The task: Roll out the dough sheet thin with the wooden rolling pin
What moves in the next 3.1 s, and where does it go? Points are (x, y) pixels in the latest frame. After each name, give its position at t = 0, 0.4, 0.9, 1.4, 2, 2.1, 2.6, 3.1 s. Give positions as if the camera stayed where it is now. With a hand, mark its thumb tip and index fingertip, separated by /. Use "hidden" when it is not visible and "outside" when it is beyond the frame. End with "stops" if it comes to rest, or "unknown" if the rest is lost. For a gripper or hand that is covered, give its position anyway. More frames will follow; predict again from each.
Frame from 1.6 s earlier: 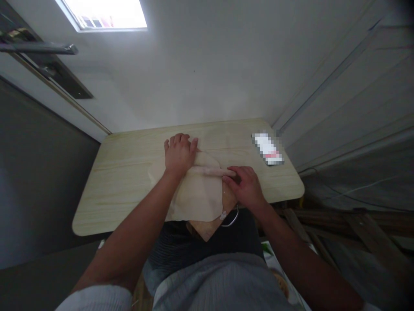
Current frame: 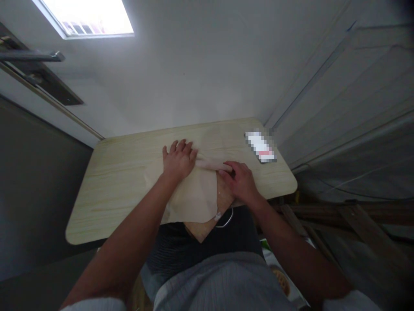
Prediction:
wooden rolling pin: (202, 163) (201, 173) (202, 159) (203, 154) (217, 160) stops
left hand: (196, 151)/(194, 143) (192, 169)/(186, 154) (201, 143)/(198, 137) (184, 123)/(186, 124) (154, 165)/(150, 166) (153, 165)/(149, 166) (151, 168)/(148, 169) (159, 184)/(156, 181)
right hand: (221, 172)/(223, 165) (221, 182)/(222, 173) (222, 166)/(223, 160) (220, 162)/(226, 163) (225, 181)/(230, 186) stops

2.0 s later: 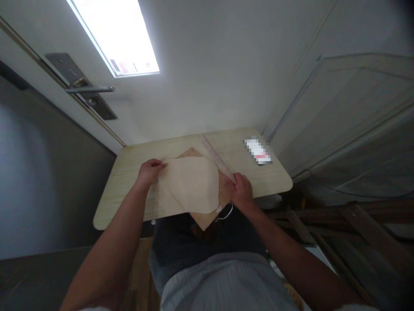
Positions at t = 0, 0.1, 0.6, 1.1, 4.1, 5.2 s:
wooden rolling pin: (219, 161) (220, 160) (219, 160) (219, 161) hidden (198, 138)
pale dough sheet: (188, 186) (188, 186) (187, 186) (189, 185) (198, 186) (196, 174)
left hand: (166, 165)/(163, 167) (166, 165)/(162, 166) (164, 167)/(162, 169) (171, 178)/(168, 177) (177, 163)/(173, 158) (179, 144)/(181, 145)

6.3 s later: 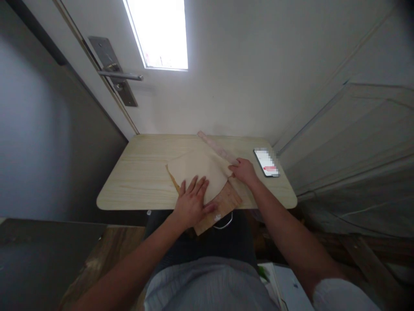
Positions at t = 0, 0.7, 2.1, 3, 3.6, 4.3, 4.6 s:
wooden rolling pin: (218, 149) (228, 173) (216, 176) (215, 165) (214, 170) (213, 178) (214, 184)
left hand: (215, 204)/(210, 182) (197, 200)/(198, 185) (209, 161)/(209, 154) (210, 147)/(208, 145) (207, 158)/(206, 149) (205, 174)/(204, 163) (204, 185)/(201, 170)
right hand: (231, 168)/(232, 169) (233, 190)/(242, 200) (228, 181)/(236, 188) (228, 171)/(235, 173) (232, 166)/(235, 167) (230, 179)/(234, 176) (231, 189)/(235, 181)

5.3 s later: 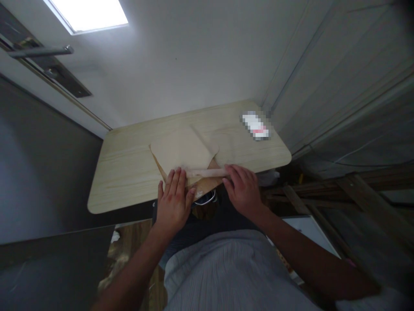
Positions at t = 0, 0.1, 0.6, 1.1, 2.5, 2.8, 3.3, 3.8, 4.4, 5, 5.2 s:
wooden rolling pin: (204, 173) (203, 174) (208, 164) (204, 171) (185, 192) (181, 194) (185, 186) (215, 167) (208, 175) (204, 183) (203, 186)
left hand: (193, 190)/(186, 170) (192, 191)/(186, 172) (196, 128)/(193, 125) (195, 142)/(195, 133) (172, 168)/(176, 154) (166, 174)/(171, 159) (168, 166)/(170, 163) (207, 140)/(206, 132) (195, 160)/(197, 150) (188, 178)/(189, 162) (185, 185)/(187, 169)
right hand: (225, 179)/(225, 167) (224, 178)/(225, 169) (219, 174)/(225, 173) (220, 182)/(225, 182) (195, 214)/(201, 225) (190, 213)/(194, 227) (197, 209)/(205, 216) (229, 178)/(238, 182) (224, 183)/(235, 193) (222, 191)/(235, 201) (220, 196)/(234, 203)

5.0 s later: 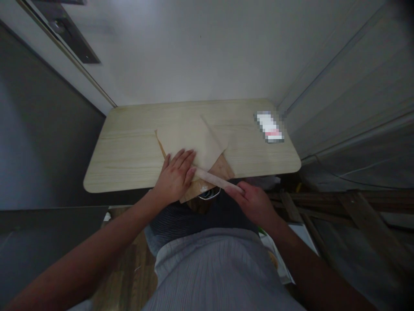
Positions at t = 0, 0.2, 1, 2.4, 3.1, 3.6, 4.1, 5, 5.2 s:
wooden rolling pin: (210, 178) (208, 180) (204, 193) (206, 175) (209, 175) (212, 158) (212, 157) (208, 170) (207, 170)
left hand: (194, 170)/(197, 154) (190, 177)/(194, 161) (180, 201)/(182, 181) (196, 158)/(195, 144) (200, 156)/(199, 144) (211, 130)/(208, 121) (206, 128)/(204, 126) (202, 155)/(199, 144) (201, 157)/(198, 147)
right hand: (228, 189)/(239, 200) (225, 193)/(238, 202) (221, 209)/(232, 214) (226, 185)/(229, 175) (228, 185)/(232, 176) (237, 153)/(237, 156) (235, 155)/(236, 165) (226, 176)/(234, 175) (226, 176)/(234, 176)

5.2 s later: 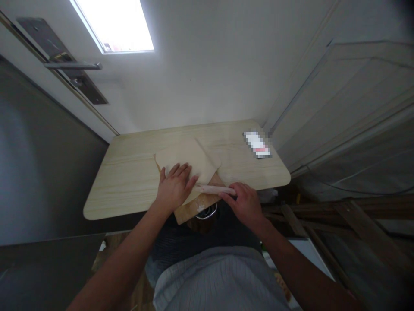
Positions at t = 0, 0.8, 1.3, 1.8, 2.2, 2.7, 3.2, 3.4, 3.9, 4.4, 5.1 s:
wooden rolling pin: (203, 189) (213, 153) (211, 154) (210, 156) (209, 161) (208, 166) (208, 176) (208, 182) (206, 155) (202, 153) (203, 162)
left hand: (196, 178)/(194, 168) (201, 133)/(198, 132) (202, 135)/(200, 130) (200, 140)/(200, 134) (199, 148)/(198, 142) (198, 160)/(197, 152) (198, 186)/(195, 168) (199, 199)/(195, 177) (195, 140)/(192, 140) (193, 138)/(189, 133) (194, 151)/(192, 144)
right hand: (220, 194)/(229, 193) (228, 159)/(234, 165) (230, 154)/(232, 159) (230, 154)/(231, 160) (229, 159)/(231, 163) (228, 168)/(232, 167) (228, 180)/(232, 177) (228, 188)/(233, 182) (220, 162)/(226, 158) (219, 151)/(222, 153) (221, 159)/(224, 162)

